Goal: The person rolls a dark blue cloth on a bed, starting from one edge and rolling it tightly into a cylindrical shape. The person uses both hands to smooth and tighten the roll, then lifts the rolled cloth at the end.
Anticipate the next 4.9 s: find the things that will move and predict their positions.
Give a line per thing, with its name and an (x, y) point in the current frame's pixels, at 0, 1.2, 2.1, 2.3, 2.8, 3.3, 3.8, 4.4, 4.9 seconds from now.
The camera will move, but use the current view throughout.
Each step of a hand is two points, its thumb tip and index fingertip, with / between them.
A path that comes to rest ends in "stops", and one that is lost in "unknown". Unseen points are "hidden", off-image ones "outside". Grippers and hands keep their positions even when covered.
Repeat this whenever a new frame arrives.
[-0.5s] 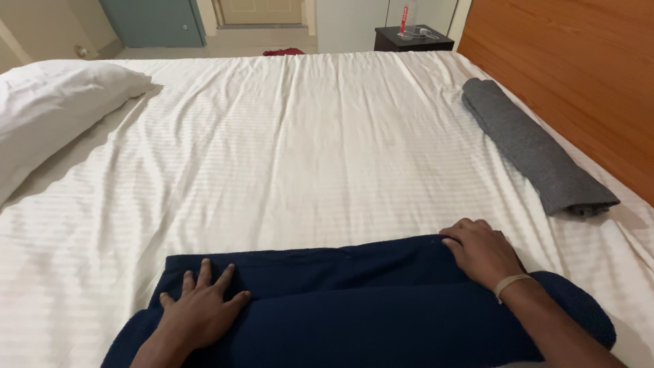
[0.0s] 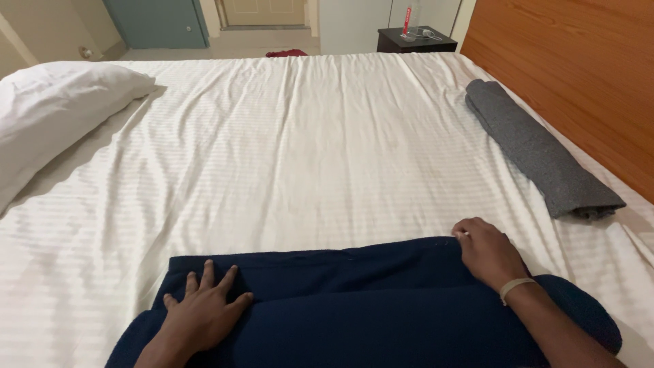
dark blue cloth: (363, 312) (363, 311) (357, 310) (361, 307) (356, 310) (360, 336) (357, 332) (346, 262) (344, 268)
left hand: (249, 295)/(232, 270) (250, 292)/(234, 267) (263, 287)/(247, 267) (268, 302)/(253, 273) (263, 337)/(268, 296) (231, 349)/(248, 323) (221, 327)/(230, 280) (217, 300)/(212, 246) (154, 289)/(169, 264)
right hand: (457, 235)/(456, 237) (453, 235)/(451, 237) (413, 270)/(417, 246) (447, 295)/(438, 259) (435, 358)/(413, 292) (477, 332)/(443, 284) (474, 332)/(459, 303) (451, 283)/(439, 230) (504, 253)/(492, 234)

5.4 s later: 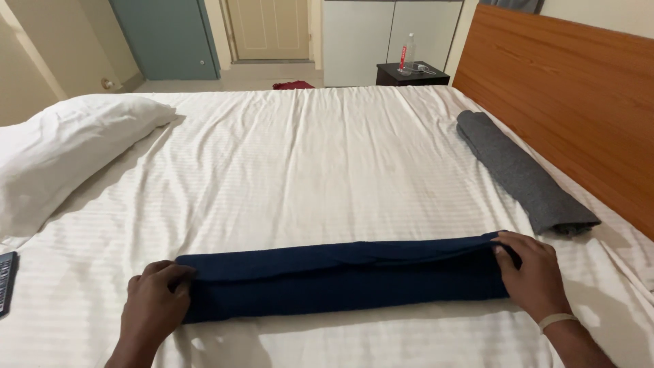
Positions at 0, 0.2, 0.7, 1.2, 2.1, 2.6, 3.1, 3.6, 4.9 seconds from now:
dark blue cloth: (345, 277) (339, 280) (343, 279) (348, 278) (349, 277) (349, 331) (352, 327) (362, 317) (351, 279)
left hand: (183, 283)/(189, 268) (162, 254)/(168, 245) (164, 308)/(175, 296) (176, 299)/(185, 278) (227, 295)/(242, 264) (225, 302)/(230, 309) (303, 300)/(297, 280) (222, 291)/(208, 298) (192, 274)/(184, 297)
right hand: (498, 251)/(495, 241) (500, 254)/(499, 242) (510, 264)/(504, 248) (515, 263)/(509, 255) (473, 278)/(459, 246) (473, 281)/(467, 289) (435, 271)/(430, 263) (482, 270)/(496, 275) (558, 249)/(540, 255)

